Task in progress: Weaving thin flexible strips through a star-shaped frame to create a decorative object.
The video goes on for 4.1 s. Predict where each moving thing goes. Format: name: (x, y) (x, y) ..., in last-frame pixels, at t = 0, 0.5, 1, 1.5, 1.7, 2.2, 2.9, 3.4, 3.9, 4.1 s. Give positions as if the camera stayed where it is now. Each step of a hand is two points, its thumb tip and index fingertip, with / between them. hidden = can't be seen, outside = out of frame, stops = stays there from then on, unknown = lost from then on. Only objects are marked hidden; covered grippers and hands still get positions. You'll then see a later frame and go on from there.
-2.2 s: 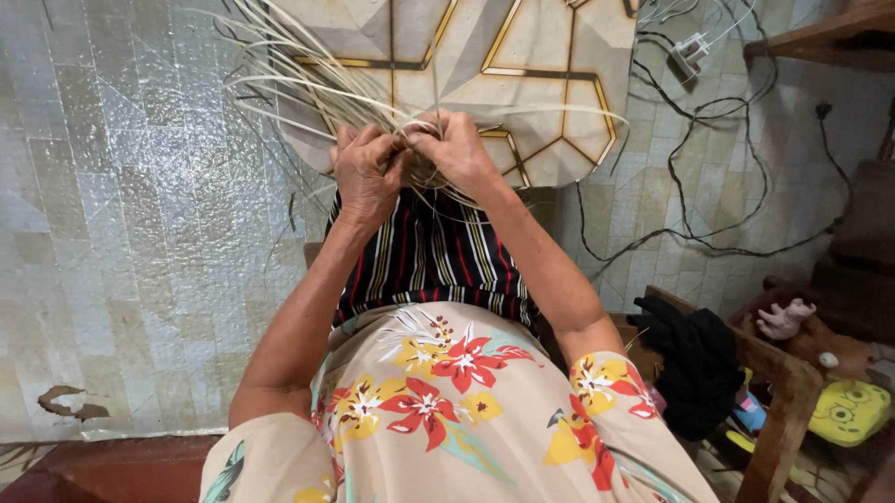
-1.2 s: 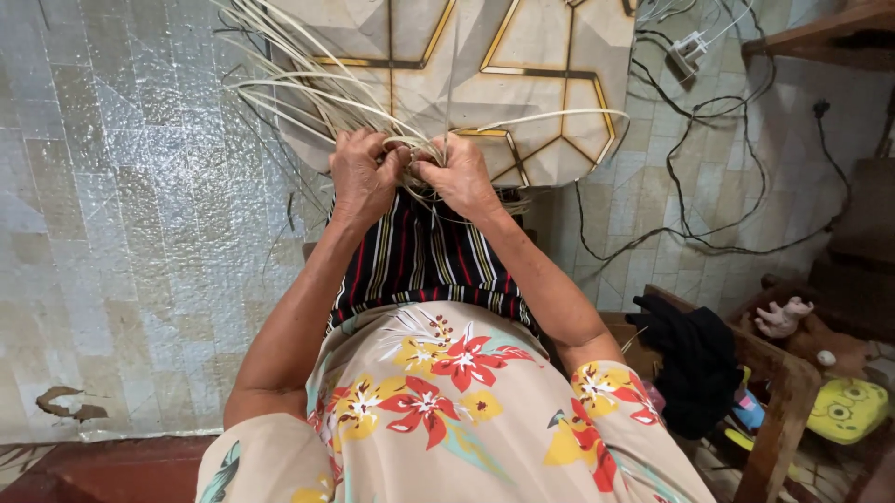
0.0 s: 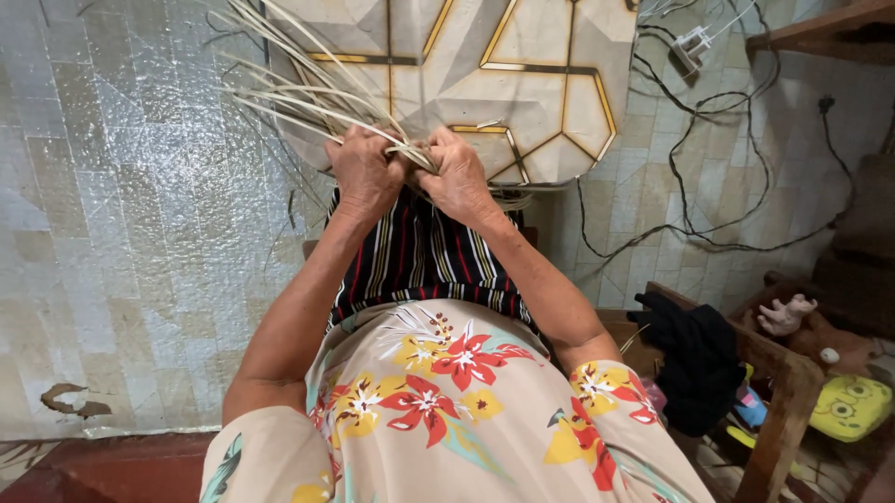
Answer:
bundle of partly woven pale strips: (383, 134) (389, 138) (381, 135) (383, 142) (382, 143) (383, 139) (383, 139) (382, 162) (398, 122) (398, 119)
left hand: (402, 152)/(399, 152) (413, 144)/(393, 162) (402, 149)/(397, 150) (241, 29)/(247, 36) (253, 32)/(158, 42) (392, 159)/(388, 160) (408, 147)/(391, 153) (400, 115)/(396, 105) outside (414, 130)/(395, 134)
right hand: (413, 177)/(418, 169) (562, 141)/(679, 90) (421, 169)/(413, 160) (413, 172)/(412, 166) (414, 168)/(411, 162) (417, 171)/(408, 166) (414, 182)/(418, 148) (422, 187)/(410, 179) (437, 145)/(426, 131) (435, 147)/(424, 128)

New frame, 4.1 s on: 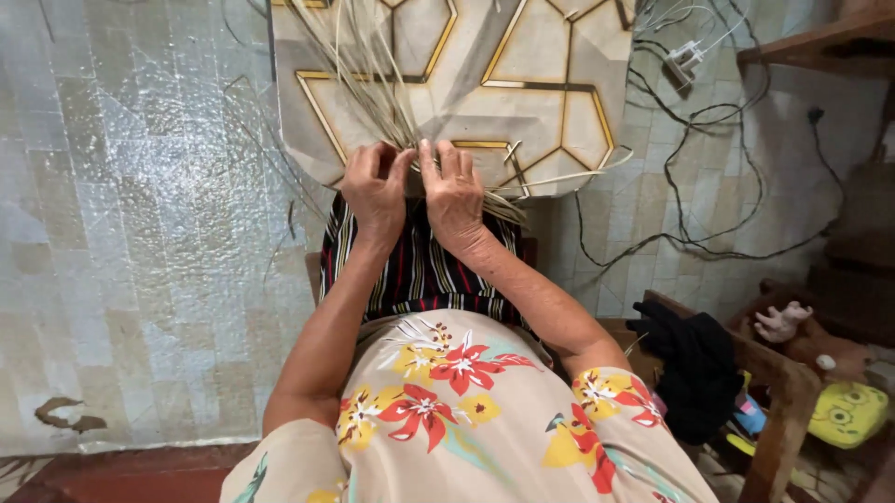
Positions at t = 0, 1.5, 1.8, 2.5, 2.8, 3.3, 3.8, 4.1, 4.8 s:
bundle of partly woven pale strips: (400, 137) (374, 110) (374, 111) (371, 112) (371, 114) (376, 126) (372, 124) (369, 125) (357, 145)
single long pale strip: hidden hidden hidden hidden outside outside outside outside (492, 39)
left hand: (416, 148)/(397, 152) (412, 137)/(400, 149) (414, 138)/(397, 137) (393, 137)/(383, 141) (394, 137)/(384, 142) (392, 142)/(385, 148) (393, 141)/(385, 148) (393, 143)/(386, 148) (385, 155)/(405, 144)

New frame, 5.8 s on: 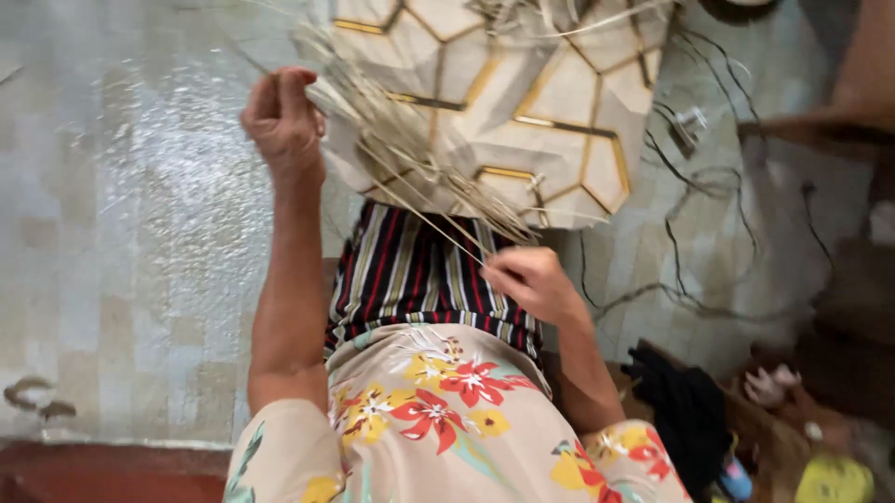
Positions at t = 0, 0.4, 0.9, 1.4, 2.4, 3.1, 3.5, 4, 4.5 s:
bundle of partly woven pale strips: (400, 151) (400, 151) (400, 151) (400, 151) (400, 151) (400, 151) (400, 151) (400, 151) (429, 163)
single long pale strip: (413, 210) (404, 217) (398, 236) (423, 235) (583, 193) (633, 194) (616, 179) (623, 172) (585, 169)
left hand: (291, 73)/(311, 83) (248, 65)/(267, 72) (201, 62)/(219, 82) (337, 134)/(314, 110) (404, 223)/(402, 224) (449, 217)/(448, 209) (342, 183)/(344, 186) (463, 201)/(461, 198) (420, 175)/(415, 177)
right hand: (484, 272)/(487, 275) (531, 316)/(531, 320) (584, 372)/(580, 370) (510, 276)/(509, 276) (660, 191)/(658, 176) (454, 220)/(452, 215) (500, 231)/(500, 227) (461, 203)/(464, 200) (545, 153)/(553, 156)

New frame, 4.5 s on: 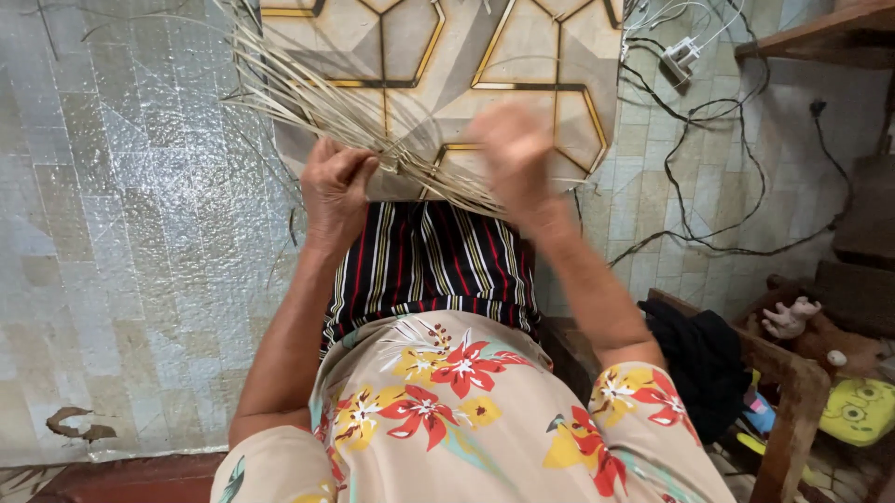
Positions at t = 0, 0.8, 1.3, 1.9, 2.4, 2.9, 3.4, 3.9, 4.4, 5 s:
bundle of partly woven pale strips: (380, 148) (370, 162) (367, 167) (367, 148) (367, 149) (365, 143) (370, 146) (371, 150) (375, 155) (376, 159)
single long pale strip: (546, 129) (500, 130) (491, 135) (485, 137) (480, 138) hidden hidden hidden hidden hidden
left hand: (377, 161)/(373, 164) (376, 174)/(375, 182) (372, 178)/(371, 192) (398, 148)/(396, 156) (390, 159)/(385, 168) (390, 167)/(387, 171) (393, 169)/(391, 169) (392, 172)/(392, 172) (402, 176)/(399, 178) (409, 180)/(405, 181)
right hand: (502, 117)/(513, 119) (399, 193)/(405, 188) (390, 195)/(397, 190) (412, 169)/(412, 166) (408, 189)/(407, 204) (389, 157)/(390, 155) (388, 161)/(402, 156) (390, 160)/(400, 161) (401, 176)/(401, 174) (414, 176)/(405, 179)

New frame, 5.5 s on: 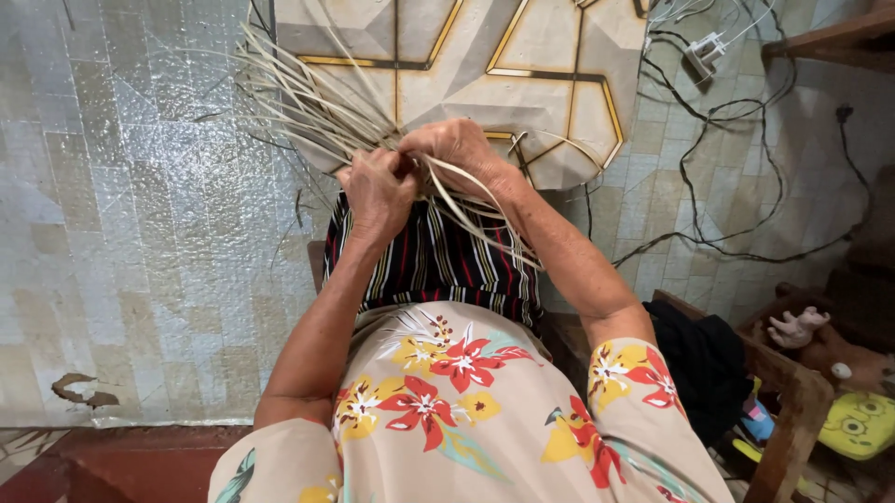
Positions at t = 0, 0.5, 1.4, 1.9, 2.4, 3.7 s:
bundle of partly woven pale strips: (383, 140) (387, 145) (387, 151) (388, 150) (388, 153) (387, 158)
left hand: (414, 173)/(407, 172) (418, 167)/(413, 167) (414, 163)/(408, 167) (414, 167)/(410, 166) (413, 170)/(411, 168) (258, 76)/(217, 83)
right hand: (413, 152)/(398, 154) (427, 171)/(420, 175) (416, 203)/(423, 176) (427, 196)/(436, 192) (436, 180)/(434, 170) (439, 177)/(429, 170)

